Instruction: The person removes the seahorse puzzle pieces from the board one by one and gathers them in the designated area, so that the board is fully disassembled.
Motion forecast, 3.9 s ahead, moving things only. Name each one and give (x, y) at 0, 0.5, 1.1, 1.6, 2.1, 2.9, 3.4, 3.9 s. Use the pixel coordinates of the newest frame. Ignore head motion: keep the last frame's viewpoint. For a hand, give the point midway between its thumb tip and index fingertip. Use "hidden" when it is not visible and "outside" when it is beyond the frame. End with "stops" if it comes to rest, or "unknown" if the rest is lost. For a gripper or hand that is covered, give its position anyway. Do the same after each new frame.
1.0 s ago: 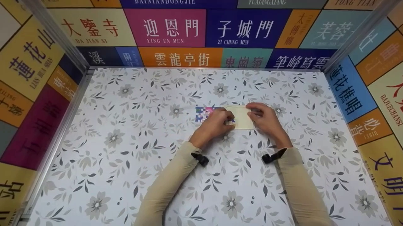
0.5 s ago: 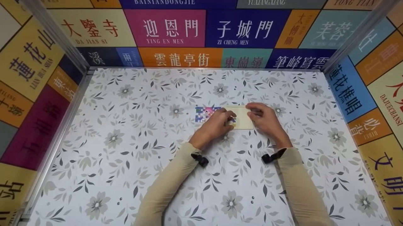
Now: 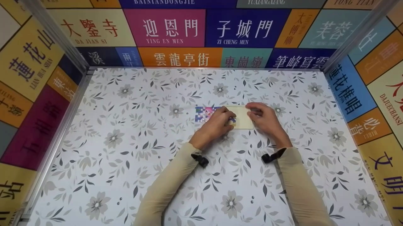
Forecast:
blue and yellow puzzle piece: (232, 121) (232, 121) (233, 121) (232, 120) (223, 120) (203, 123) (199, 126) (199, 127)
left hand: (238, 118) (238, 118) (238, 119) (237, 116) (229, 114) (208, 120) (202, 123) (202, 127)

